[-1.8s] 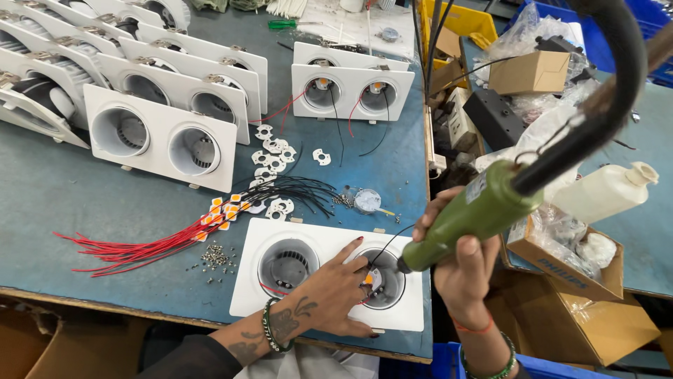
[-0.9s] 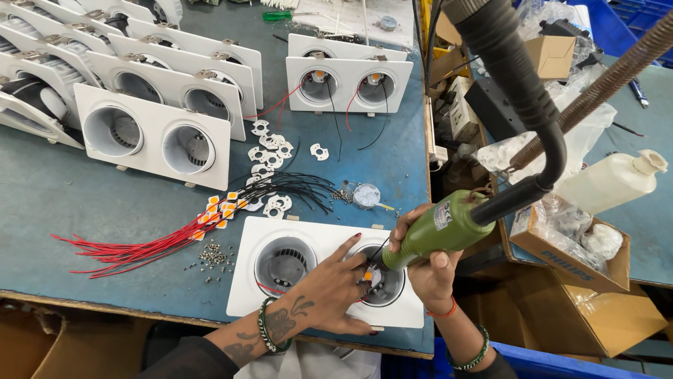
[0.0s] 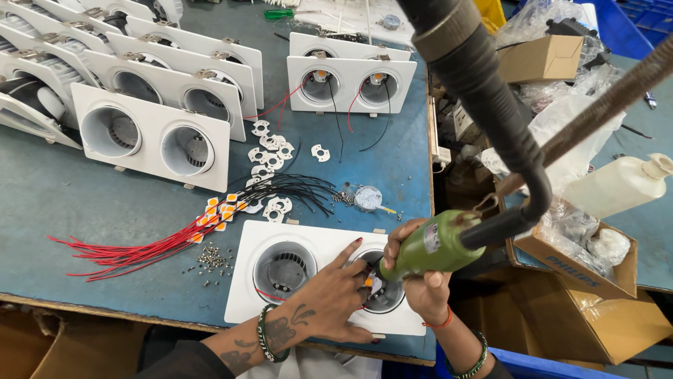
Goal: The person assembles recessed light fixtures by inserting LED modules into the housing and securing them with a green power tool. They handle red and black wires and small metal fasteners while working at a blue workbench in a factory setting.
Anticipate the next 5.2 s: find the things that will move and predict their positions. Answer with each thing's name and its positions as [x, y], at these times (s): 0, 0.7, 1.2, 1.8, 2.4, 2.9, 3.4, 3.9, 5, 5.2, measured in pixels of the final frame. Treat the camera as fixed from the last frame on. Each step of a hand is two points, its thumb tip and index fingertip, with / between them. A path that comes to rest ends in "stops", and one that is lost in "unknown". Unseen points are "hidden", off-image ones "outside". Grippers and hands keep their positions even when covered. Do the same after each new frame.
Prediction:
green electric screwdriver: [433, 246] [431, 263] [436, 277] [517, 238] [525, 190] [486, 183] [320, 184] stops
left hand: [373, 343]/[354, 294] [380, 345]/[347, 298] [383, 349]/[352, 299] [379, 348]/[353, 299] [350, 335]/[361, 290] [342, 333]/[353, 291] [344, 337]/[353, 293] [343, 339]/[352, 295] [346, 338]/[352, 296] [351, 342]/[356, 299]
right hand: [430, 275]/[407, 234] [424, 289]/[401, 243] [428, 291]/[401, 246] [490, 257]/[463, 197] [461, 222]/[519, 183] [437, 224]/[496, 183] [431, 238]/[437, 230] [385, 279]/[371, 269] [378, 296]/[365, 280] [428, 264]/[423, 260]

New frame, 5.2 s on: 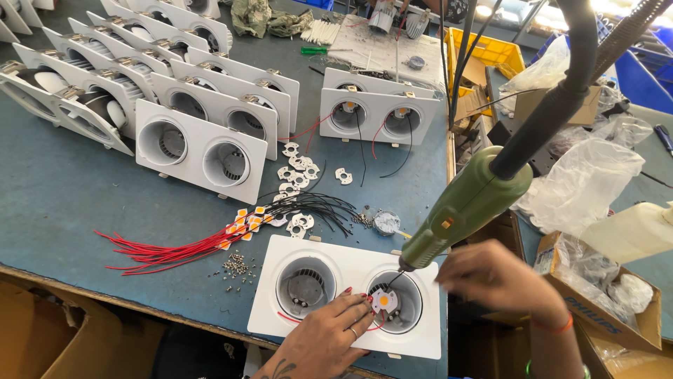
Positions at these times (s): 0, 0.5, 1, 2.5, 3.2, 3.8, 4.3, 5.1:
green electric screwdriver: [466, 205] [466, 205] [466, 205] [466, 205] [466, 205] [547, 247] [472, 287] [448, 288]
left hand: [366, 358]/[373, 317] [366, 357]/[372, 318] [362, 361]/[374, 319] [361, 353]/[371, 314] [361, 352]/[374, 313] [363, 352]/[372, 313] [348, 332]/[373, 308] [345, 335]/[371, 310]
right hand: [447, 289]/[441, 284] [360, 226]/[350, 208] [348, 222]/[341, 202] [378, 309]/[376, 297] [402, 283]/[419, 208] [483, 277]/[509, 224] [478, 331]/[437, 272] [458, 326]/[423, 272]

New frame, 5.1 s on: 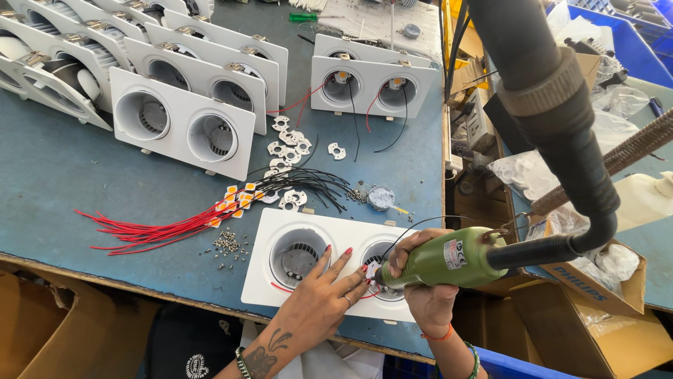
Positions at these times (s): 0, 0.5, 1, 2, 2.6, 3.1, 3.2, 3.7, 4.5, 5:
green electric screwdriver: [444, 260] [437, 261] [424, 272] [493, 186] [325, 161] stops
left hand: [340, 310]/[366, 285] [348, 307]/[366, 284] [347, 307]/[365, 279] [331, 322]/[344, 279] [328, 330]/[330, 291] [312, 312]/[330, 290] [311, 311]/[330, 288] [314, 314]/[330, 287] [314, 314]/[331, 289] [309, 313]/[331, 290]
right hand: [456, 295]/[420, 244] [438, 289]/[408, 245] [423, 304]/[393, 253] [454, 223]/[522, 178] [440, 232]/[444, 214] [402, 270]/[406, 273] [403, 267]/[408, 272] [405, 269]/[409, 270] [402, 266]/[403, 268] [401, 272]/[398, 267]

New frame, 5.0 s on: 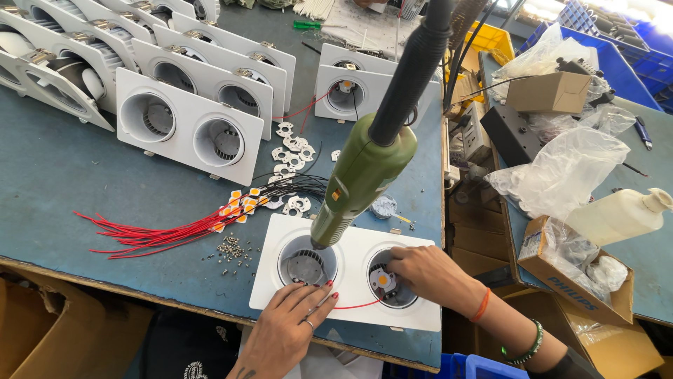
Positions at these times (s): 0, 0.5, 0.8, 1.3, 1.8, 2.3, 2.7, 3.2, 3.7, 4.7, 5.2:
green electric screwdriver: [363, 177] [363, 177] [441, 196] [512, 197] [482, 226] [442, 232] [439, 235] [440, 243] [441, 236] [509, 191] [504, 186]
left hand: [311, 318]/[334, 295] [360, 331]/[353, 289] [385, 337]/[384, 301] [397, 342]/[381, 291] [391, 338]/[383, 288] [392, 339]/[376, 290] [391, 337]/[378, 289] [393, 341]/[374, 292] [393, 339]/[375, 291] [404, 315]/[395, 284] [392, 267]/[391, 266]
right hand: [402, 278]/[399, 273] [401, 264]/[401, 229] [407, 254]/[414, 195] [509, 237]/[515, 189] [486, 255]/[474, 199] [458, 254]/[433, 212] [453, 260]/[430, 217] [450, 269]/[429, 223] [454, 266]/[431, 220] [488, 229]/[488, 175] [493, 229]/[490, 169]

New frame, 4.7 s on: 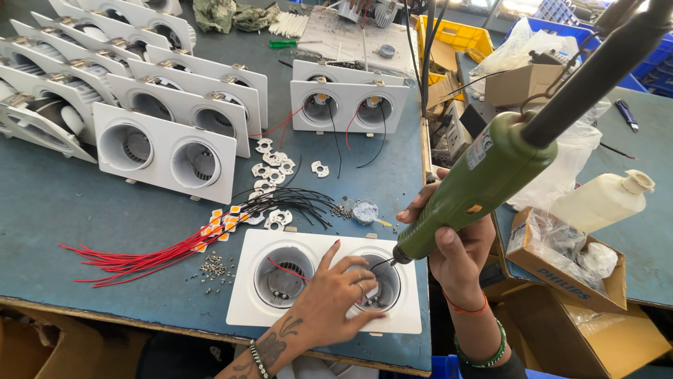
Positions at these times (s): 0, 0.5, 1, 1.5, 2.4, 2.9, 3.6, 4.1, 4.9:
green electric screwdriver: [478, 186] [481, 187] [464, 172] [414, 163] [305, 136] [305, 130] [308, 166] [341, 180] [348, 183]
left hand: [383, 319]/[374, 288] [368, 271]/[366, 270] [224, 237]/[222, 235] [290, 214]/[283, 200] [322, 208]/[299, 169] [314, 198]/[298, 158] [334, 216]/[323, 162] [220, 224]/[220, 219] [205, 257]/[206, 256]
right hand: [443, 228]/[444, 174] [446, 228]/[444, 169] [437, 209]/[440, 159] [392, 212]/[389, 162] [349, 204]/[344, 204] [350, 208]/[348, 205] [370, 225]/[362, 216] [351, 255]/[338, 241] [357, 251]/[346, 240]

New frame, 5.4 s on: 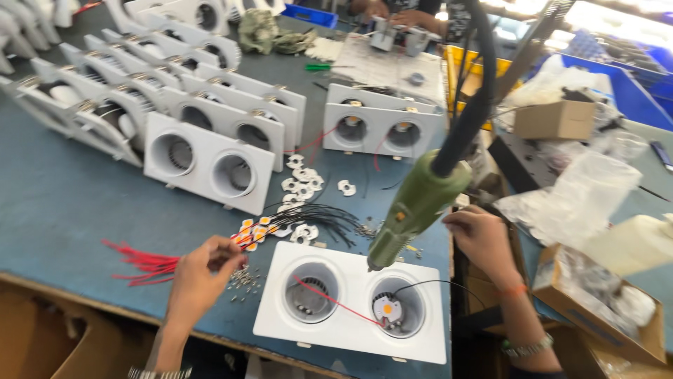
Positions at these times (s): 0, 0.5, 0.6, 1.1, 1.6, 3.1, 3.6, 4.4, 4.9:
green electric screwdriver: [419, 207] [419, 207] [419, 207] [419, 207] [419, 207] [419, 207] [407, 198] [479, 262] [451, 265]
left hand: [239, 259]/[235, 251] [359, 336]/[353, 322] [375, 348]/[368, 335] [402, 377]/[392, 376] outside/[400, 374] [384, 360]/[374, 338] [384, 364]/[377, 332] [392, 360]/[402, 338] [393, 358]/[400, 333]
right hand: [451, 228]/[446, 222] [469, 260]/[463, 249] [459, 322]/[451, 313] outside/[403, 373] outside/[400, 368] [412, 298]/[405, 296] [387, 239]/[380, 194] [483, 296]/[449, 251] [460, 298]/[430, 254]

